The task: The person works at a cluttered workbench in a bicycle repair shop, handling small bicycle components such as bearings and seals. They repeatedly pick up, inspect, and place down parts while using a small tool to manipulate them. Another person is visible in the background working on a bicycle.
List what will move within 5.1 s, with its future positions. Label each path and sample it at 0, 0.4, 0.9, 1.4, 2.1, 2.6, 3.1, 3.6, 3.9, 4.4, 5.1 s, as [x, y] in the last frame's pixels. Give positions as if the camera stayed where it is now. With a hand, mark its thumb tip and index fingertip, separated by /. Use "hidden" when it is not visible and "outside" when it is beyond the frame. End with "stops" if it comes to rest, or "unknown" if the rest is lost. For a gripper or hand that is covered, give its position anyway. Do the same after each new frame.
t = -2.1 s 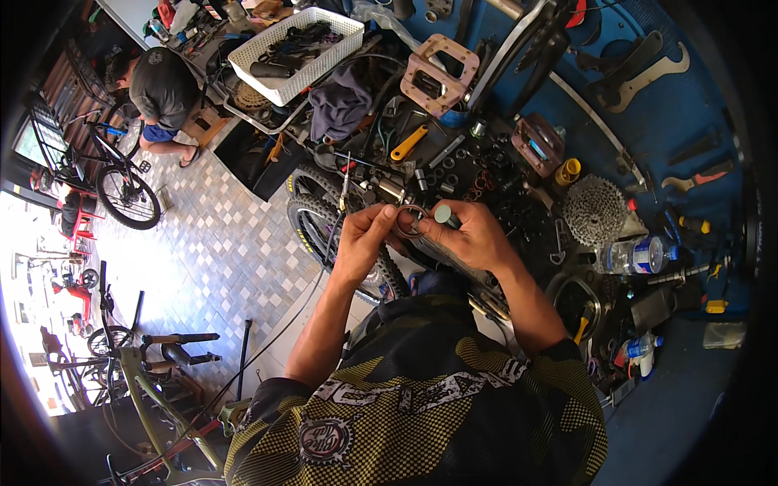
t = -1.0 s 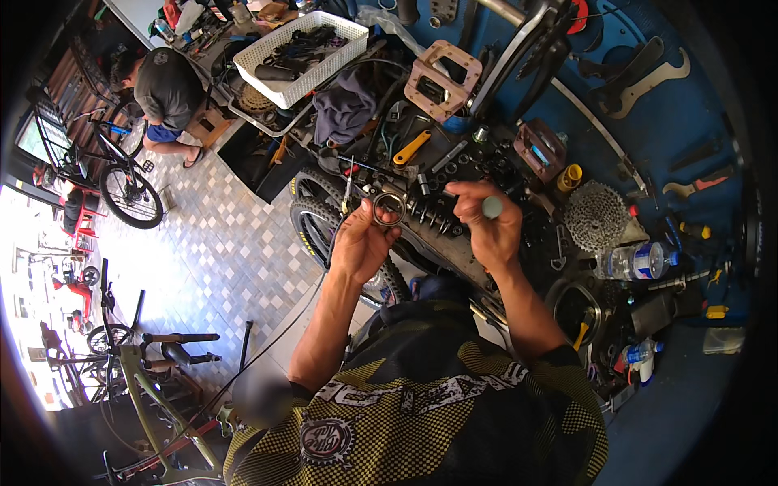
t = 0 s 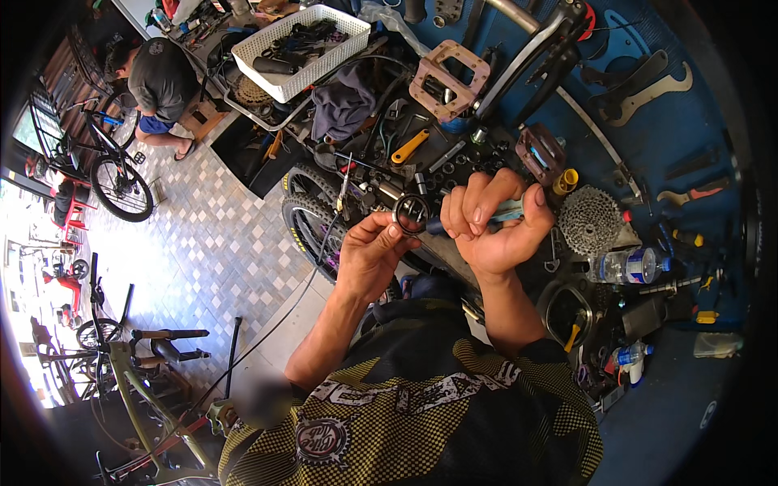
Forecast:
grease syringe with pale green plunger: [484, 217] [494, 216] [487, 212] [479, 216] [480, 240] [509, 220] [521, 207] [499, 182] [501, 192] [492, 203] [500, 188]
large metal bearing ring: [411, 213] [414, 218] [421, 226] [429, 233] [422, 219] [423, 224] [368, 237] [370, 240] [369, 242] [377, 238] [378, 242]
left hand: [390, 227]/[398, 221] [395, 231]/[402, 224] [399, 237]/[409, 231] [405, 241]/[413, 236] [399, 231]/[407, 225] [394, 232]/[404, 229] [352, 242]/[358, 240] [354, 243]/[361, 242] [353, 245]/[359, 244] [360, 241]/[366, 239] [361, 244]/[367, 242]
right hand: [552, 185]/[489, 221] [553, 192]/[491, 218] [555, 191]/[492, 215] [549, 199]/[481, 223] [547, 222]/[487, 247] [548, 210]/[491, 210] [509, 209]/[512, 202] [496, 185]/[495, 178] [496, 197]/[498, 184] [490, 213]/[485, 187] [493, 189]/[500, 191]

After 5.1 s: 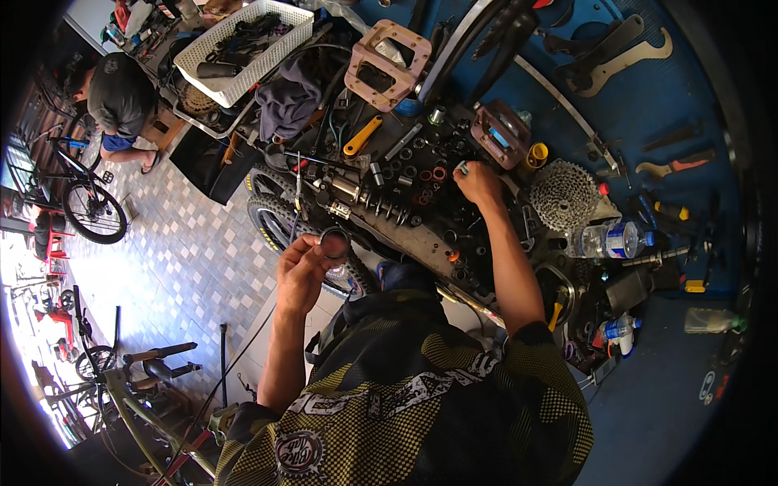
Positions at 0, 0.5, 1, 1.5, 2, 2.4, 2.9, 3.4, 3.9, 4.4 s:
grease syringe with pale green plunger: [464, 169] [469, 158] [465, 166] [411, 208] [398, 211] [390, 204] [390, 205] [390, 216] [398, 236] [460, 223]
large metal bearing ring: [334, 243] [340, 241] [360, 225] [360, 222] [353, 226] [352, 225] [349, 217] [350, 211] [362, 237] [359, 201]
thin bearing seal ring: hidden hidden [442, 172] [364, 219] [354, 224] [352, 224] hidden hidden hidden hidden
left hand: [317, 247]/[322, 245] [324, 247]/[329, 244] [342, 233]/[347, 226] [340, 230]/[348, 222] [334, 231]/[343, 222] [333, 226]/[343, 221] [331, 215]/[339, 213] [348, 226]/[350, 229] [350, 242]/[360, 239] [354, 203]/[367, 217]
right hand: [457, 171]/[465, 172] [453, 160]/[462, 161] [441, 169]/[441, 168] [380, 216]/[378, 208] [370, 218]/[372, 206] [364, 217]/[366, 210] [365, 216]/[373, 214] [364, 229]/[366, 222] [375, 246]/[376, 249] [440, 218]/[431, 223]

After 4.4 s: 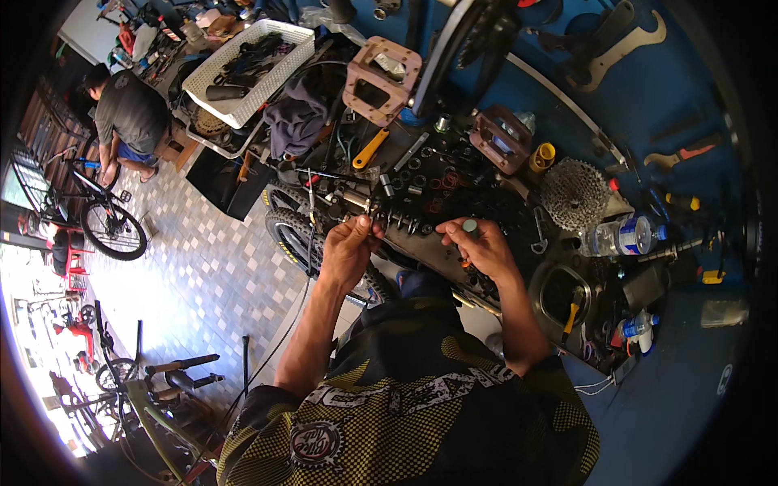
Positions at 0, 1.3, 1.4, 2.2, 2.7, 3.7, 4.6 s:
grease syringe with pale green plunger: [469, 230] [522, 245] [523, 246] [496, 251] [455, 287] [456, 266] [435, 287]
smaller metal bearing ring: hidden hidden hidden [392, 221] [378, 247] [384, 254] [387, 247]
left hand: [364, 216]/[377, 228] [428, 152]/[434, 144] [430, 153]/[434, 144] [367, 228]/[383, 223] [354, 262]/[365, 251] [364, 268]/[377, 257] [368, 256]/[377, 245]
right hand: [449, 226]/[441, 231] [506, 238]/[501, 235] [506, 238]/[501, 235] [605, 254]/[514, 254] [554, 280]/[477, 297] [551, 269]/[485, 279] [530, 293]/[467, 300]

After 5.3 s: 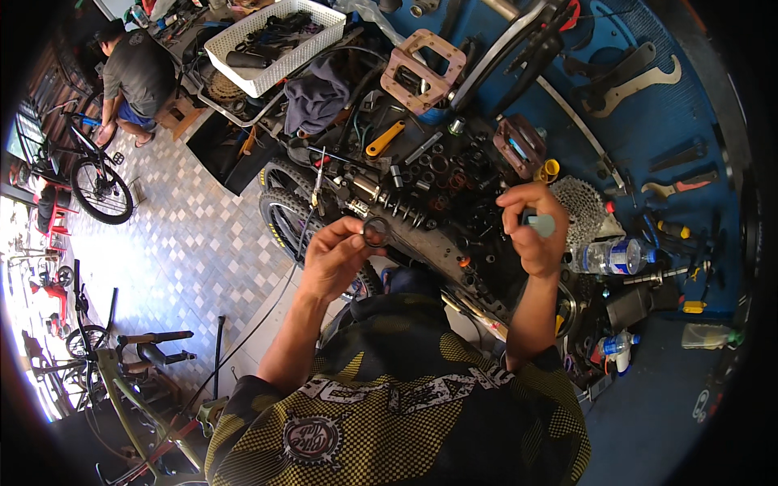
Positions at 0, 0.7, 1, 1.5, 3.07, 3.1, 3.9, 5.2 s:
grease syringe with pale green plunger: [535, 224] [473, 186] [463, 182] [461, 181] [473, 183] [472, 185] [496, 192] [457, 176]
smaller metal bearing ring: [376, 231] [351, 235] [351, 237] [350, 236] [375, 233] [376, 233] [368, 231] [371, 229]
thin dark seal ring: hidden hidden hidden hidden [452, 188] [451, 188] [476, 191] hidden
left hand: [355, 241]/[364, 232] [339, 242]/[343, 237] [338, 243]/[342, 238] [337, 243]/[341, 236] [359, 237]/[364, 233] [360, 237]/[366, 232] [351, 235]/[359, 231] [355, 233]/[361, 228]
right hand: [513, 232]/[501, 204] [466, 194]/[471, 176] [459, 193]/[459, 169] [457, 187]/[455, 176] [453, 186]/[454, 183] [451, 187]/[452, 182] [482, 188]/[487, 183] [452, 180]/[451, 174]

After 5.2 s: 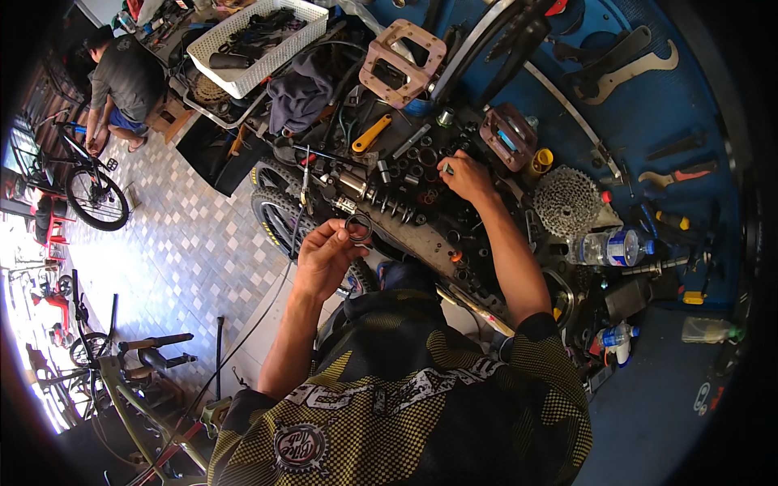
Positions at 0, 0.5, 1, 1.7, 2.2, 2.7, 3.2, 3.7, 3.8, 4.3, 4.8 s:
grease syringe with pale green plunger: [449, 169] [448, 170] [464, 167] [419, 200] [416, 204] [408, 199] [407, 207] [411, 208] [403, 219] [418, 218] [411, 247]
smaller metal bearing ring: [357, 227] [367, 229] [373, 219] [372, 213] [371, 216] [369, 218] [369, 221] [365, 215] [369, 212] [374, 219] [376, 221]
small thin bearing seal ring: hidden hidden [438, 174] [376, 210] [372, 215] [369, 218] hidden hidden hidden hidden hidden
left hand: [341, 232]/[348, 227] [349, 234]/[356, 230] [356, 222]/[365, 219] [355, 218]/[363, 211] [355, 220]/[364, 212] [353, 221]/[360, 216] [354, 215]/[360, 218] [363, 224]/[363, 227] [364, 224]/[362, 229] [368, 229]/[369, 233] [357, 216]/[373, 218]
right hand: [443, 173]/[443, 166] [442, 174]/[441, 168] [439, 172]/[438, 169] [390, 206]/[387, 198] [386, 206]/[385, 199] [380, 209]/[382, 207] [380, 215]/[384, 215] [379, 219]/[383, 219] [377, 227]/[382, 225] [391, 225]/[389, 225] [402, 236]/[385, 220]

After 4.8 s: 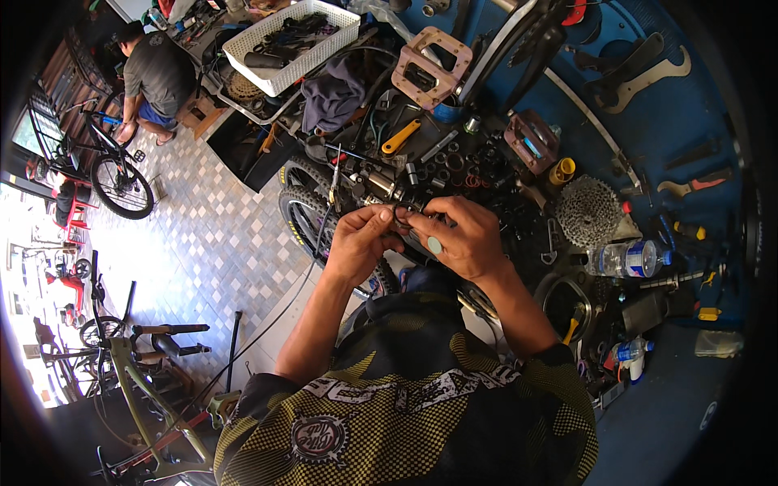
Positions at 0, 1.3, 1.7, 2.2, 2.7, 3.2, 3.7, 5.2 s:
grease syringe with pale green plunger: [435, 243] [480, 223] [486, 221] [469, 218] [492, 213] [478, 211] [476, 212] [471, 232]
smaller metal bearing ring: [402, 216] [411, 212] [418, 218] [423, 225] [422, 221] [423, 222] [424, 225] [419, 219]
left hand: [385, 211]/[400, 214] [392, 221]/[400, 213] [396, 224]/[406, 217] [405, 229]/[414, 223] [402, 224]/[412, 220] [403, 224]/[413, 220] [404, 227]/[414, 222] [402, 221]/[411, 218]
right hand: [427, 232]/[412, 215] [552, 204]/[495, 219] [555, 206]/[501, 220] [541, 207]/[489, 222] [574, 203]/[523, 216] [563, 200]/[505, 210] [551, 197]/[498, 212] [539, 218]/[494, 237]

